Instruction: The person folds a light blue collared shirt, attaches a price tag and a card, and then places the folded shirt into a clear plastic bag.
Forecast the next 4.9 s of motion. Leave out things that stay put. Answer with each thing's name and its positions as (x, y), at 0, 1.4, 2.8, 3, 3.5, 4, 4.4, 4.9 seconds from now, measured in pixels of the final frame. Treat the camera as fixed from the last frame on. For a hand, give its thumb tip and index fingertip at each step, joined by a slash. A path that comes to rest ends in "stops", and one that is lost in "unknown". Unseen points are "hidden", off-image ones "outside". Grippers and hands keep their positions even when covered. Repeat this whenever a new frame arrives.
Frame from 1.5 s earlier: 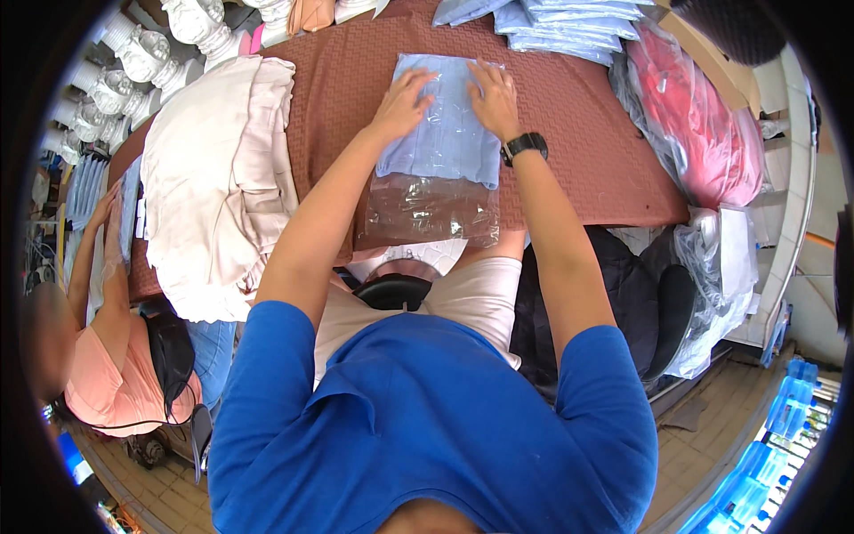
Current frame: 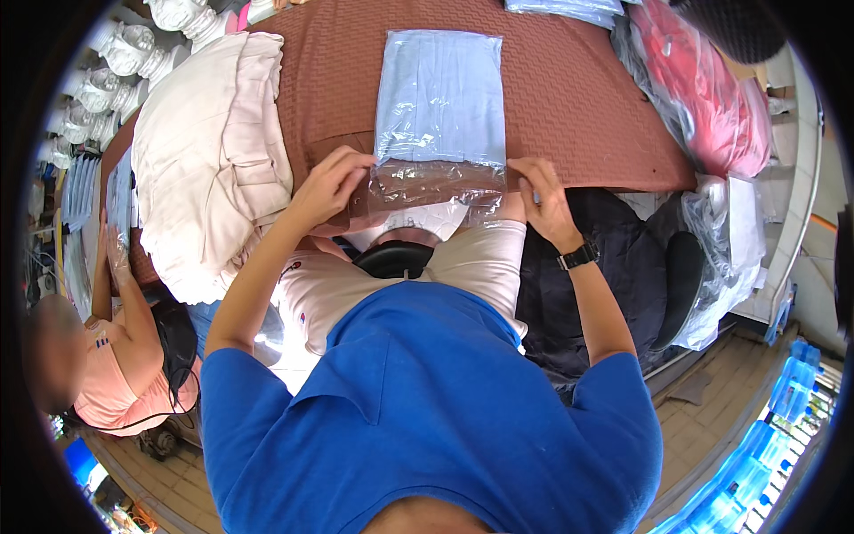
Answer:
left hand: (361, 174)/(373, 159) (378, 180)/(388, 165) (385, 128)/(374, 138) (386, 127)/(374, 137) (435, 94)/(433, 64) (443, 99)/(445, 66) stops
right hand: (521, 185)/(512, 163) (512, 182)/(503, 171) (504, 135)/(510, 147) (503, 134)/(511, 143) (458, 92)/(464, 62) (452, 87)/(454, 62) stops

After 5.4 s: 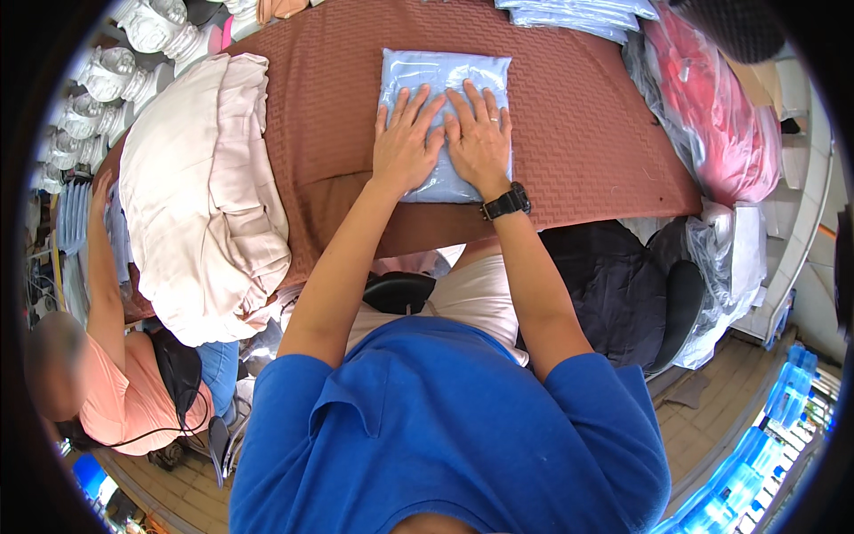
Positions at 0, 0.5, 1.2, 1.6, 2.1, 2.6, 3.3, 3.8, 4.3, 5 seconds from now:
light blue shirt in clear plastic bag: (443, 125) (443, 125) (443, 125) (443, 125) (443, 125) (443, 125) (443, 125) (443, 125) (444, 131) (429, 87)
right hand: (451, 117)/(453, 92) (451, 118)/(454, 92) (455, 115)/(461, 90) (479, 129)/(492, 102) (460, 81)/(467, 56) (465, 91)/(477, 61) (446, 128)/(455, 97) (458, 101)/(468, 75) (484, 62)/(490, 68) (508, 144)/(503, 120)

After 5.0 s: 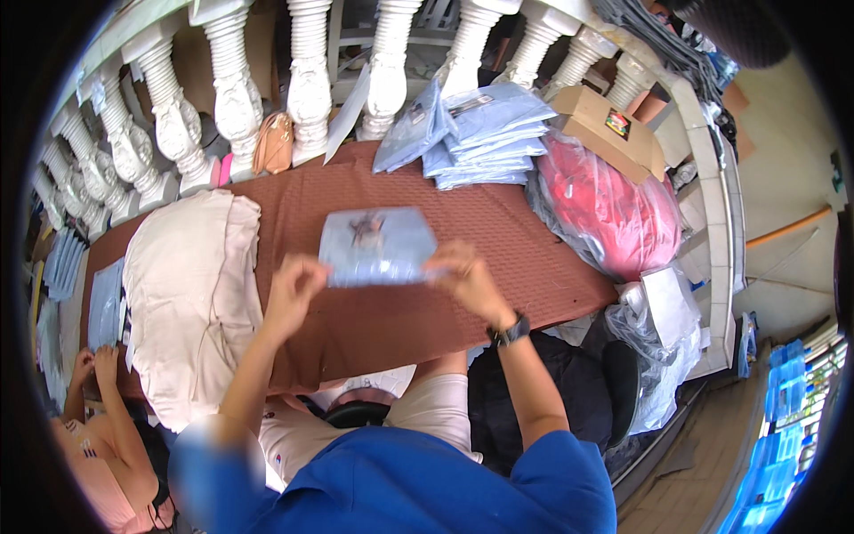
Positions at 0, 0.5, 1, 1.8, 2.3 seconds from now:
light blue shirt in clear plastic bag: (378, 246) (375, 268) stops
left hand: (324, 271)/(322, 271) (381, 287)/(380, 257) (352, 247)/(348, 225) (336, 309)/(318, 291) (340, 313)/(330, 303)
right hand: (434, 283)/(429, 266) (386, 273)/(387, 251) (395, 246)/(398, 225) (412, 300)/(423, 273) (408, 304)/(425, 292)

